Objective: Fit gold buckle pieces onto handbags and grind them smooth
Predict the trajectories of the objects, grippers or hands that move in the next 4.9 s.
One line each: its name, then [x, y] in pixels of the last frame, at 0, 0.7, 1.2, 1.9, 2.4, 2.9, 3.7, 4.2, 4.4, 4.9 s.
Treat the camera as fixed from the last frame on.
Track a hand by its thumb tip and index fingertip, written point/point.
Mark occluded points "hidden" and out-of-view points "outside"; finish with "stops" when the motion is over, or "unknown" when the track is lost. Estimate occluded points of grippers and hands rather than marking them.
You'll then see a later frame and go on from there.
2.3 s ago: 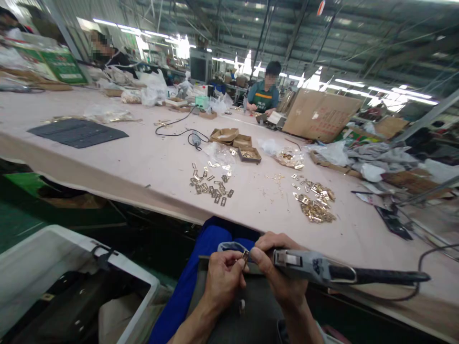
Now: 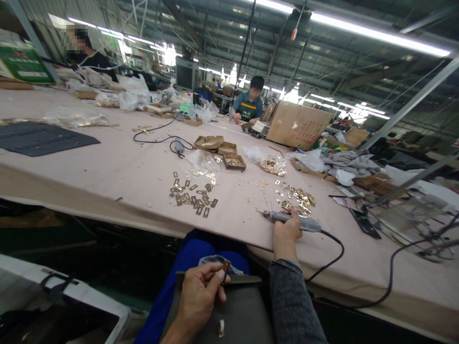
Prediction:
gray corded rotary tool: [294, 222] [299, 226] [300, 227] [308, 235] [295, 227] [290, 228] [284, 230] [283, 230] [285, 229] [288, 226]
olive handbag: [224, 313] [224, 315] [225, 316] [226, 329] [224, 330] stops
right hand: [295, 208]/[299, 219] [297, 211]/[300, 219] [300, 212]/[302, 220] [302, 218]/[306, 222] [278, 213]/[281, 216] [273, 217]/[277, 218] [265, 219]/[267, 220] [265, 218]/[268, 220] [267, 217]/[269, 218] [271, 214]/[272, 215]

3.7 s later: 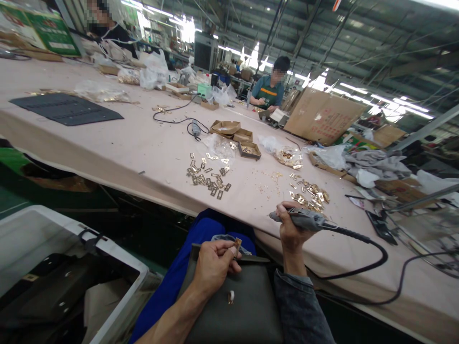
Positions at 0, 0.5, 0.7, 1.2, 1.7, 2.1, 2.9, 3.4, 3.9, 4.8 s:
gray corded rotary tool: [300, 219] [298, 218] [300, 218] [304, 216] [306, 217] [308, 218] [319, 222] [315, 224] stops
right hand: [281, 206]/[283, 207] [281, 206]/[283, 208] [283, 204]/[285, 206] [287, 202]/[288, 204] [290, 202]/[291, 204] [290, 201]/[292, 204] [310, 207]/[317, 213] [309, 210]/[314, 219] stops

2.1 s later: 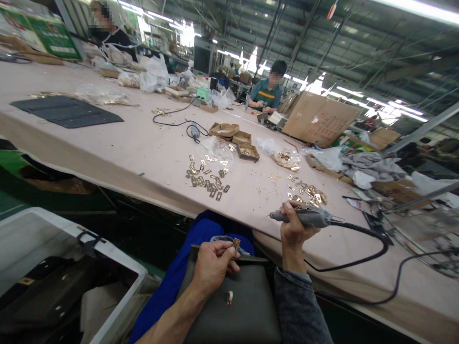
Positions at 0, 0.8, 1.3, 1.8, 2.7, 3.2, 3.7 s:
gray corded rotary tool: [304, 218] [315, 222] [312, 225] stops
right hand: [287, 202]/[289, 204] [307, 207]/[314, 213] [307, 211]/[311, 220] [306, 212]/[310, 222] [305, 213]/[310, 222] [305, 213]/[310, 222] [310, 212]/[312, 222]

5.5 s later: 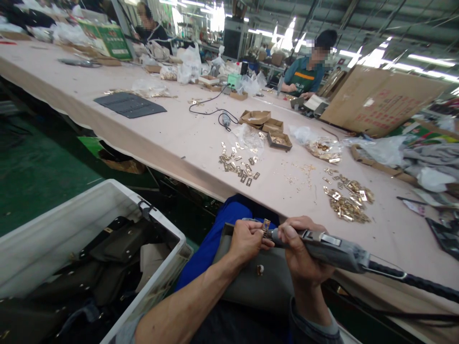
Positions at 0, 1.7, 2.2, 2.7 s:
gray corded rotary tool: [321, 247] hidden hidden [359, 226]
olive handbag: [257, 273] [204, 280] [96, 284] hidden
left hand: [267, 233]/[273, 232] [178, 237]/[186, 234] [84, 277]/[75, 278] [257, 240]/[251, 234]

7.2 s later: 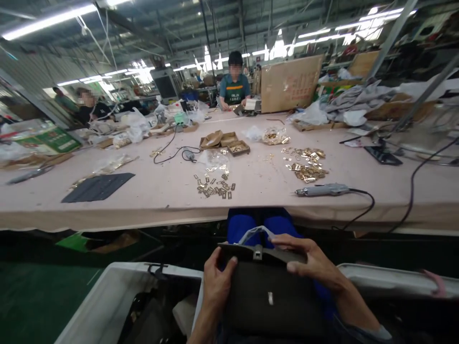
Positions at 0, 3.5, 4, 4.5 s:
olive handbag: [268, 290] [246, 266] [253, 263] [254, 265]
left hand: [233, 253]/[226, 243] [250, 228]/[252, 234] [252, 231]/[256, 230] [252, 234]/[254, 234]

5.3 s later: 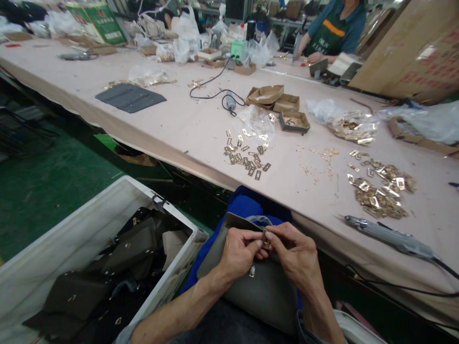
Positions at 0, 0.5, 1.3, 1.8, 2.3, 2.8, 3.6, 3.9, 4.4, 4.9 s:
gold buckle piece: [265, 241] [265, 242] [266, 243] [267, 247] [266, 248] [267, 244] [274, 227] [275, 229] stops
left hand: [267, 242]/[274, 238] [270, 239]/[271, 244] [274, 235]/[266, 243] [274, 238]/[263, 242] [273, 239]/[266, 246] [273, 237]/[263, 244] [277, 230]/[275, 229] [280, 229]/[274, 229] [278, 231]/[273, 233] [273, 230]/[271, 238]
right hand: [269, 234]/[265, 230] [267, 235]/[266, 233] [266, 249]/[263, 261] [267, 250]/[264, 260] [266, 251]/[265, 262] [268, 259]/[262, 250] [278, 225]/[272, 227] [279, 227]/[272, 223] [277, 227]/[271, 228] [275, 231]/[269, 230]

